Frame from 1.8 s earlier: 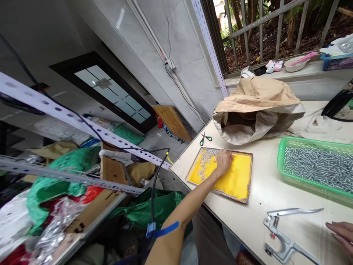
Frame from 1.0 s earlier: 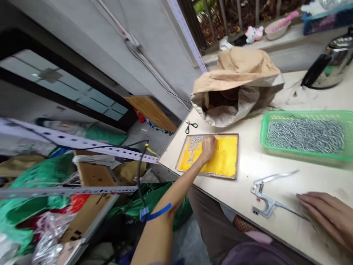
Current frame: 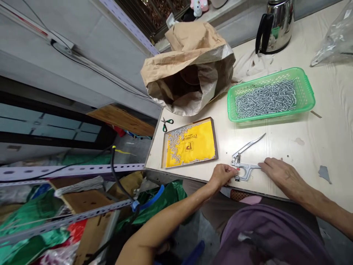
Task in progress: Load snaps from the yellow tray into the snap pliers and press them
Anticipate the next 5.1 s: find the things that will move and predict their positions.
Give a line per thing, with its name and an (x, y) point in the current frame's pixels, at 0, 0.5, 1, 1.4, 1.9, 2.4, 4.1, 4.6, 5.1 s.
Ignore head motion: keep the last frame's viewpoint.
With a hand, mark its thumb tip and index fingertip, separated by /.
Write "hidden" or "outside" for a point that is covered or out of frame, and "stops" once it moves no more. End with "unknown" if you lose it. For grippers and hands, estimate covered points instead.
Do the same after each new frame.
silver snap pliers: (248, 163) (248, 165) (248, 165) (250, 166) (257, 157) (248, 153) hidden (243, 155) (243, 155)
yellow tray of snaps: (190, 144) (190, 144) (190, 144) (190, 144) (190, 144) (190, 144) (193, 144) (194, 143) (197, 146)
left hand: (239, 171)/(237, 174) (239, 175)/(238, 178) (240, 176)/(239, 179) (243, 170)/(239, 166) (259, 165)/(257, 154) (260, 168)/(262, 157) (161, 155)/(165, 157) (160, 156)/(168, 159) (175, 143)/(178, 144)
right hand: (273, 168)/(262, 170) (262, 167)/(257, 159) (259, 167)/(250, 148) (261, 166)/(254, 153) (263, 159)/(260, 154) (262, 157)/(258, 143) (209, 134)/(212, 127) unknown

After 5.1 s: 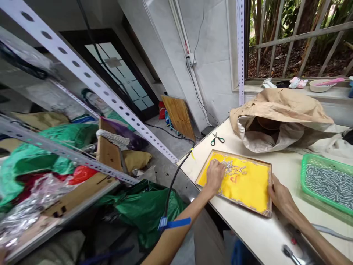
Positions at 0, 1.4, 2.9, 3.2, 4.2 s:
left hand: (223, 166)/(224, 167) (239, 178)/(238, 181) (235, 174)/(233, 178) (222, 164)/(223, 166) (221, 167)/(220, 169)
right hand: (268, 184)/(266, 171) (237, 175)/(239, 180) (233, 175)/(232, 176) (237, 178)/(234, 173) (235, 169)/(231, 167)

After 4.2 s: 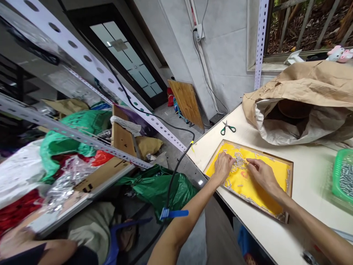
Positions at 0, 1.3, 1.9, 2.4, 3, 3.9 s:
silver snap pliers: (332, 247) (332, 247) (332, 247) (331, 251) (329, 263) (324, 261)
small metal snap: hidden (243, 166) hidden hidden outside outside
left hand: (232, 159)/(231, 161) (246, 165)/(243, 168) (265, 195)/(264, 198) (284, 237)/(286, 243) outside outside
right hand: (249, 163)/(244, 160) (244, 167)/(241, 171) (297, 203)/(282, 192) outside outside outside

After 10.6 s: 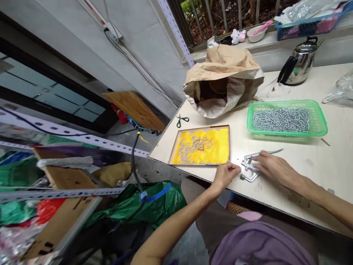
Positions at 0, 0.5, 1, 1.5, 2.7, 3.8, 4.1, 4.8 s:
silver snap pliers: (256, 166) (258, 169) (257, 172) (258, 174) (256, 168) (258, 170) stops
small metal snap: hidden (246, 173) (246, 177) (246, 180) hidden hidden hidden hidden
left hand: (242, 168)/(239, 170) (247, 174)/(243, 178) (251, 179)/(244, 182) (246, 179)/(242, 181) (277, 187)/(278, 177) (216, 146)/(216, 147) (211, 145)/(212, 147) (247, 176)/(245, 179)
right hand: (253, 162)/(252, 164) (271, 175)/(274, 181) (266, 179)/(263, 154) (270, 177)/(263, 161) (275, 157)/(275, 156) (281, 131)/(276, 118) unknown

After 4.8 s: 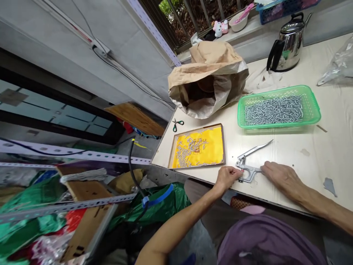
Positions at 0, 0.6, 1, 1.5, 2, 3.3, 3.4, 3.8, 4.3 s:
silver snap pliers: (254, 165) (254, 168) (254, 167) (262, 163) (262, 161) (250, 166) (250, 166) (254, 164) (257, 166)
left hand: (242, 173)/(241, 175) (243, 179)/(242, 182) (243, 179)/(241, 183) (261, 172)/(261, 154) (262, 164)/(262, 158) (201, 147)/(203, 151) (201, 148)/(204, 151) (202, 149)/(204, 150) (242, 174)/(242, 176)
right hand: (269, 169)/(265, 175) (261, 174)/(256, 156) (262, 172)/(256, 152) (267, 172)/(260, 156) (266, 163)/(265, 156) (261, 127)/(255, 123) (259, 146)/(255, 142) (263, 167)/(263, 172) (270, 169)/(265, 175)

